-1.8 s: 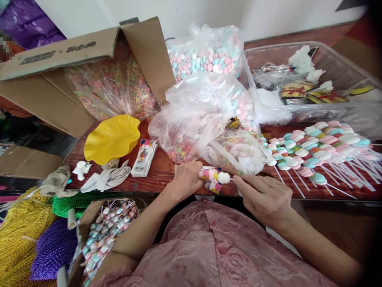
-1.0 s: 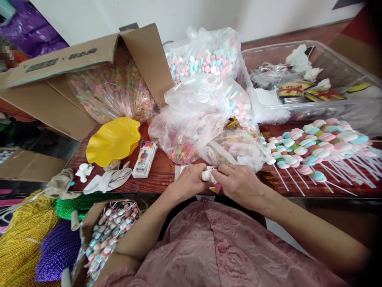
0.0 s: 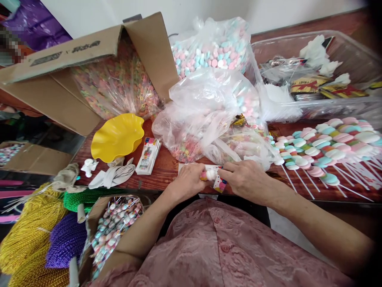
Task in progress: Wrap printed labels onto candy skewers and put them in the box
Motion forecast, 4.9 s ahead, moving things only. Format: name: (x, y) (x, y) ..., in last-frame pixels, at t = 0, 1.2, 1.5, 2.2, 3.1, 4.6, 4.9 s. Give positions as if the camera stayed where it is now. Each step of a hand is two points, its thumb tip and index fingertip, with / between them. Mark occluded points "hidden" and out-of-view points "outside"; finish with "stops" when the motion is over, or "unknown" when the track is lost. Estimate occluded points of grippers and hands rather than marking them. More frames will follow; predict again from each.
pastel candy skewer: (208, 175) (211, 178) (207, 177) (209, 188) (201, 199) (209, 180) (213, 178)
printed clear candy wrapper: (214, 179) (216, 179) (212, 180) (211, 186) (200, 200) (218, 180) (215, 181)
gold twist tie: hidden hidden hidden hidden hidden (283, 174) (216, 165)
left hand: (211, 182)/(206, 178) (216, 163)/(209, 170) (212, 155)/(210, 159) (219, 176)/(220, 177) (214, 193)/(208, 199) (218, 178)/(221, 182) (216, 167)/(219, 175)
right hand: (226, 175)/(224, 178) (222, 161)/(220, 167) (213, 163)/(213, 153) (223, 165)/(216, 164) (222, 194)/(213, 189) (290, 178)/(288, 181) (221, 168)/(215, 169)

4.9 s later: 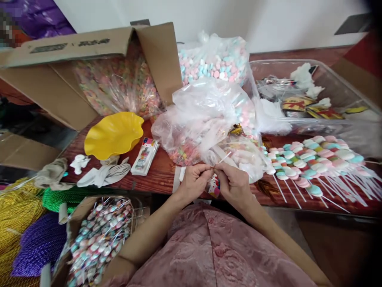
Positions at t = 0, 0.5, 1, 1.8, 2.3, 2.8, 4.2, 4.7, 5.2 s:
pastel candy skewer: (211, 182) (210, 183) (205, 183) (209, 186) (203, 202) (196, 208) (128, 213) hidden hidden
printed clear candy wrapper: (213, 185) (212, 185) (210, 185) (211, 188) (201, 202) (195, 208) (127, 213) hidden hidden
gold twist tie: (214, 169) (212, 169) (216, 172) (214, 173) (217, 196) hidden hidden hidden hidden
left hand: (214, 171)/(216, 179) (210, 173)/(211, 179) (210, 171)/(212, 177) (212, 174)/(212, 182) (220, 197)/(214, 202) (217, 222)/(215, 218) (134, 208)/(143, 204) (203, 190)/(210, 186) (204, 181)/(205, 184)
right hand: (219, 173)/(213, 173) (215, 174)/(210, 173) (222, 178)/(221, 181) (215, 179)/(218, 168) (219, 195)/(220, 201) (222, 213)/(216, 213) (170, 211)/(163, 212) (279, 181)/(285, 187) (287, 179)/(286, 181)

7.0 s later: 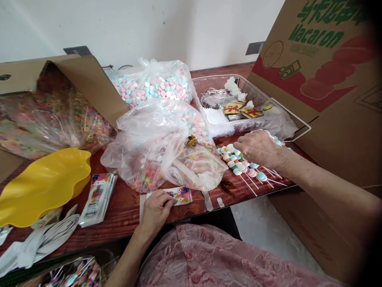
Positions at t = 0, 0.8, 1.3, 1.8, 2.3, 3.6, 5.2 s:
pastel candy skewer with blue tip: hidden hidden hidden hidden (239, 140) (209, 203) (230, 196)
printed clear candy wrapper: (174, 196) (173, 195) (174, 196) (174, 196) (172, 197) (174, 197) (166, 199)
left hand: (173, 198)/(173, 203) (171, 200)/(175, 202) (170, 199)/(173, 202) (171, 199)/(173, 202) (170, 200)/(174, 203) (170, 205)/(174, 204) (196, 206)/(201, 205)
right hand: (245, 148)/(241, 151) (252, 140)/(249, 143) (244, 143)/(240, 147) (235, 144)/(232, 148) (258, 140)/(258, 141) (234, 209)/(232, 207) (255, 206)/(253, 202)

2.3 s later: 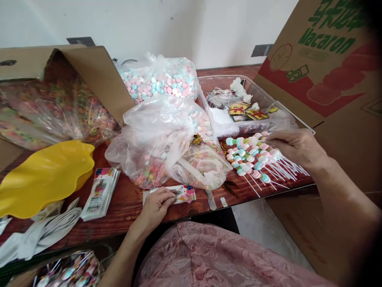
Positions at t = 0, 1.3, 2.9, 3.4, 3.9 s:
pastel candy skewer with blue tip: (246, 141) (214, 202) (235, 196) (217, 197) (206, 197)
printed clear candy wrapper: (176, 195) (178, 194) (169, 196) (163, 200) (163, 200)
left hand: (174, 198)/(178, 201) (174, 202)/(177, 201) (200, 205)/(204, 204) (202, 197)/(206, 189) (196, 197)/(197, 186)
right hand: (266, 142)/(265, 143) (240, 209)/(238, 207) (260, 207)/(258, 203) (239, 209)/(240, 207) (231, 213)/(228, 210)

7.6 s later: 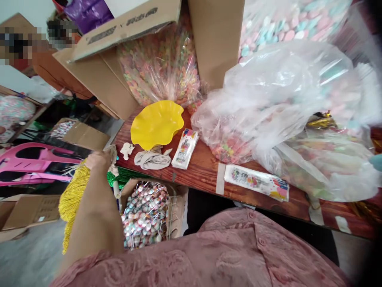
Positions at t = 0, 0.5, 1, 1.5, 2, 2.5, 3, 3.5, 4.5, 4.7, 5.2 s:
pastel candy skewer with blue tip: hidden hidden outside outside (376, 196) (379, 195) (349, 215) (327, 214) (312, 208) (315, 208) (302, 207)
printed clear candy wrapper: (257, 183) (257, 183) (257, 183) (257, 183) (257, 183) (257, 183) (269, 184) (271, 184) (269, 183) (271, 183) (283, 191)
white cloth: (153, 159) (153, 159) (154, 158) (156, 156) (156, 152) (156, 157) (160, 165) stops
left hand: (115, 149)/(106, 157) (119, 158)/(115, 161) unknown

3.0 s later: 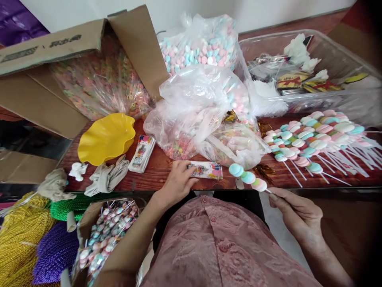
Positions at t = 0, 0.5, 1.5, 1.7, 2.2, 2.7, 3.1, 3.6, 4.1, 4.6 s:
pastel candy skewer with blue tip: (248, 177) (239, 181) (232, 179) (234, 179) (224, 180) (219, 174) (216, 172) (214, 174) (215, 176) (216, 178)
printed clear candy wrapper: (202, 170) (206, 170) (205, 170) (205, 169) (212, 173) (212, 173) (210, 171) (210, 173) (211, 177) (211, 179)
left hand: (194, 179)/(196, 170) (204, 169)/(206, 170) (205, 172)/(207, 172) (205, 171)/(207, 171) (209, 176)/(214, 167) (204, 172)/(207, 170) (203, 170)/(204, 165) (207, 177)/(206, 172) (216, 187)/(213, 179) (218, 196)/(216, 186)
right hand: (269, 197)/(267, 191) (263, 199)/(259, 193) (264, 195)/(254, 189) (266, 193)/(256, 188) (259, 193)/(247, 187) (257, 186)/(242, 180) (254, 184)/(241, 180) (250, 182)/(236, 177) (251, 174)/(238, 176) (247, 172)/(237, 170)

